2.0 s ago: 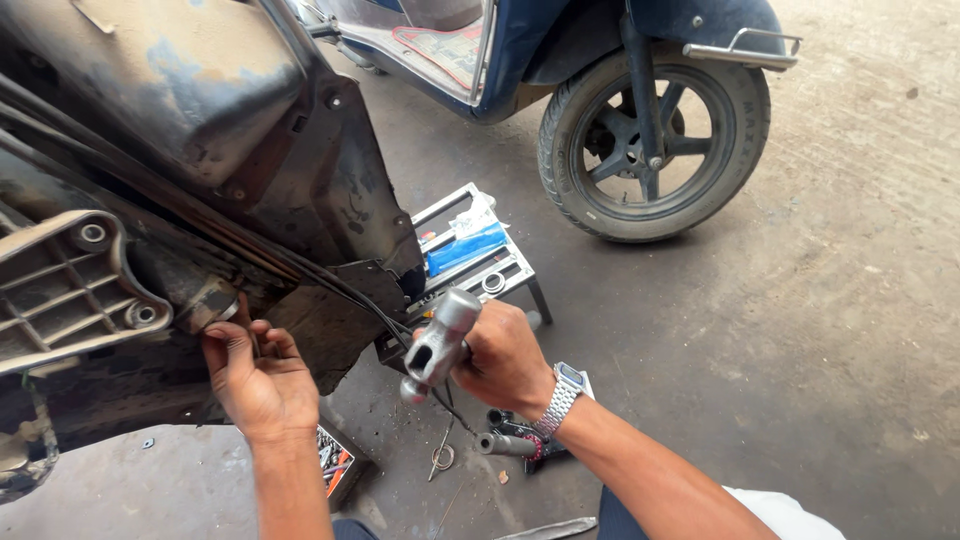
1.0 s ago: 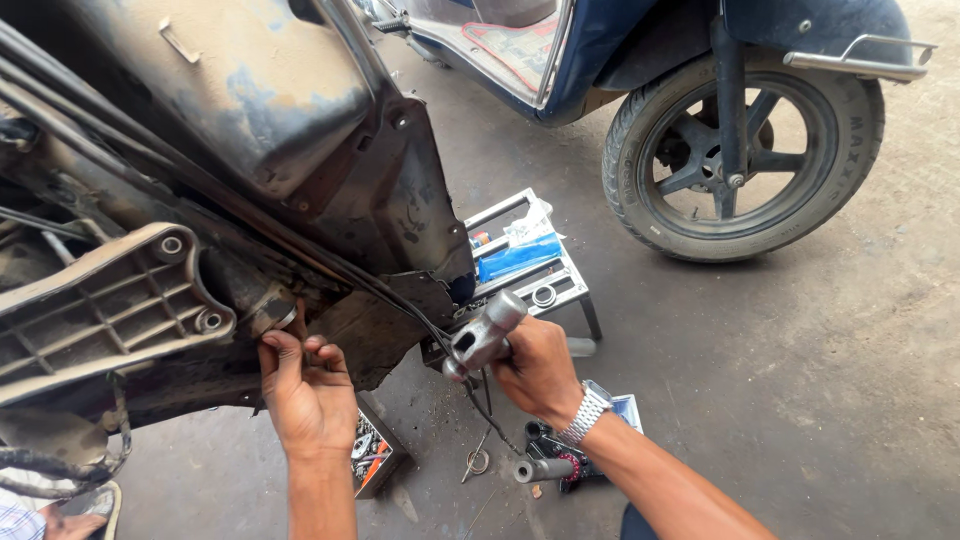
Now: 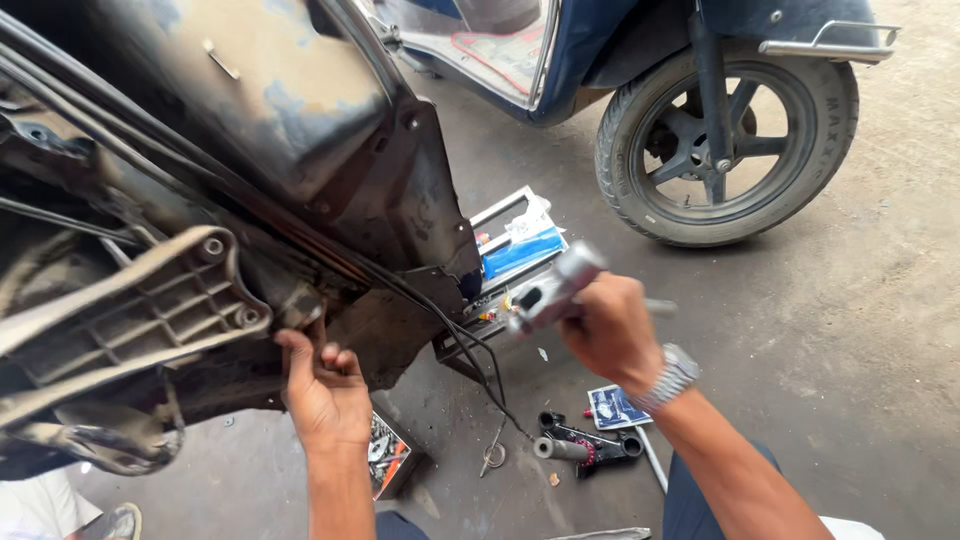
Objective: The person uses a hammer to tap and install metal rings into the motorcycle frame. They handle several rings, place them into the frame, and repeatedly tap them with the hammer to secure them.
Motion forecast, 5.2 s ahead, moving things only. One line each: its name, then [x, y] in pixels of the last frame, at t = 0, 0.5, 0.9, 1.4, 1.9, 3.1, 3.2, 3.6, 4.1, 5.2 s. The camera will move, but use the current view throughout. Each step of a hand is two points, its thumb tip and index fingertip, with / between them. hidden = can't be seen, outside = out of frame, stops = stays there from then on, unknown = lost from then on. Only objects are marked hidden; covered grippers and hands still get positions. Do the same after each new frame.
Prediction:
ball-peen hammer with red metal handle: [555, 293] [593, 421] [464, 444] [464, 417] [489, 430] [493, 455] [486, 456] [426, 407] [373, 374] [372, 378]
metal bearing ring: [305, 318] [323, 312] [324, 308] [324, 330] [367, 339] [316, 314] [316, 313] [323, 317] [321, 319] [314, 320]
left hand: [295, 331]/[292, 319] [307, 328]/[307, 319] [312, 327]/[312, 316] [322, 331]/[331, 317] [356, 346]/[365, 336] [310, 328]/[319, 315] [312, 326]/[324, 316] [294, 336]/[321, 307] [311, 331]/[336, 318] [299, 335]/[329, 337]
right hand: [566, 312]/[562, 312] [560, 397]/[575, 437] [430, 433]/[457, 461] [422, 424]/[457, 453] [464, 382]/[484, 414] [464, 392]/[489, 424] [457, 395]/[481, 425] [395, 345]/[384, 354] [334, 324]/[333, 334] [329, 324]/[327, 335]

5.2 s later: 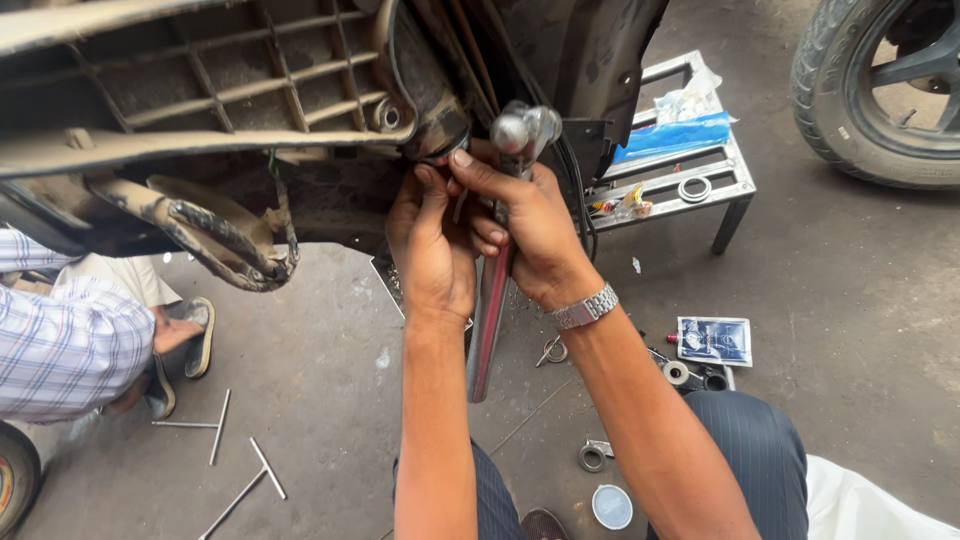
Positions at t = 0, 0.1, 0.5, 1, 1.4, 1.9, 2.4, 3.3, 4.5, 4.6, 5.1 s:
ball-peen hammer with red metal handle: [501, 240] [500, 238] [504, 220] [529, 264] [541, 332] [548, 310] [508, 253] [490, 241] [481, 250] [483, 249] [542, 264]
left hand: [422, 164]/[454, 177] [424, 166]/[455, 184] [421, 165]/[452, 173] [435, 174]/[434, 160] [439, 178]/[430, 171] [434, 185]/[430, 177] [435, 187]/[427, 188] [435, 177]/[443, 183] [436, 179]/[445, 190] [438, 177]/[445, 190] [443, 186]/[435, 193]
right hand: [464, 157]/[455, 172] [462, 155]/[455, 171] [456, 154]/[466, 176] [503, 164]/[511, 189] [506, 276]/[516, 314] [554, 307]/[522, 317] [516, 268]/[448, 271] [485, 162]/[481, 204] [491, 158]/[493, 200] [488, 154]/[492, 198] [482, 249]/[485, 292]

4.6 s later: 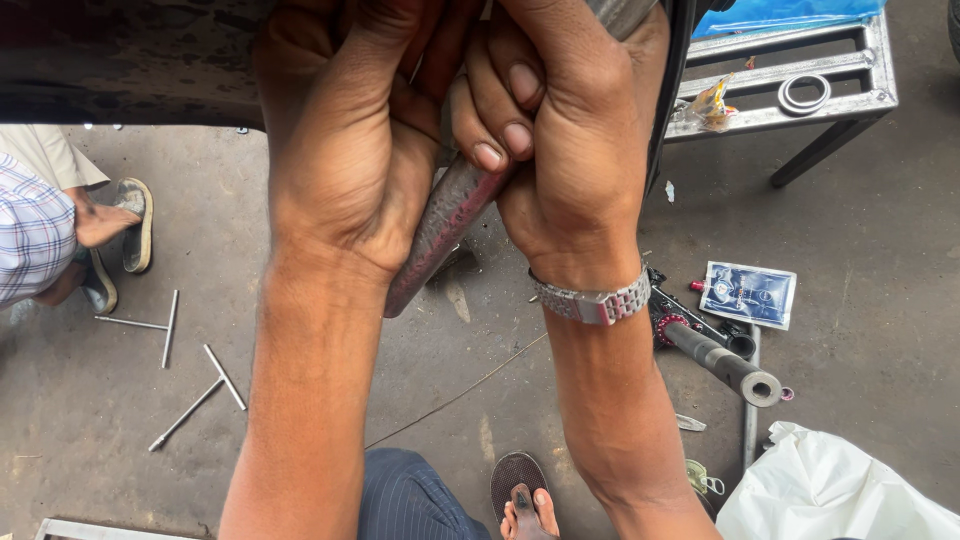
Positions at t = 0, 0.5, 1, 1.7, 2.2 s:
ball-peen hammer with red metal handle: [487, 165] [582, 197] [525, 109] [554, 94] [600, 170]
left hand: outside/[422, 31] [416, 18]/[399, 33] [409, 14]/[398, 21] [478, 5]/[471, 13] outside
right hand: outside/[517, 61] [484, 162]/[482, 232] [447, 108]/[446, 162] [472, 102]/[473, 150] [512, 157]/[521, 215]

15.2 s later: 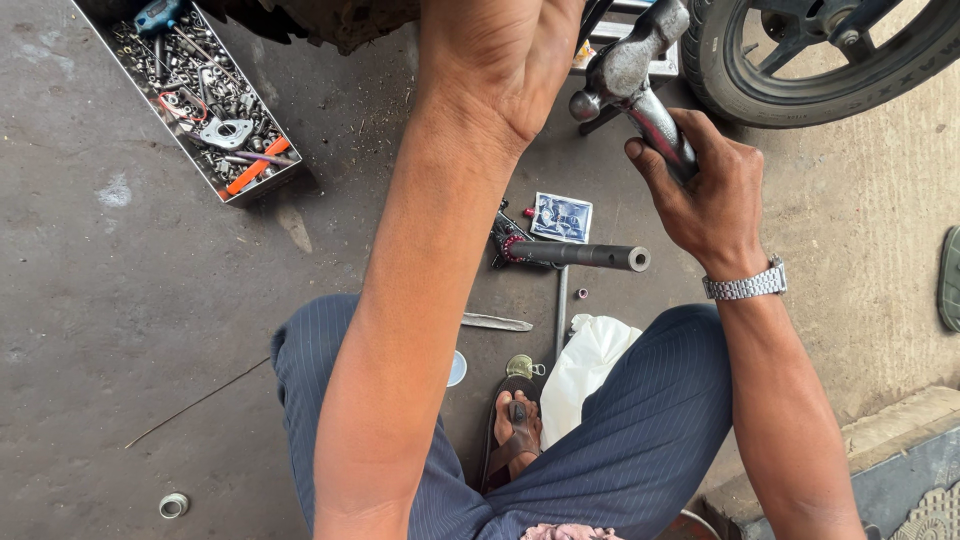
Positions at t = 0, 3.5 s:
ball-peen hammer with red metal handle: [648, 108] [636, 138]
right hand: [628, 149]/[655, 122] [619, 172]/[649, 149]

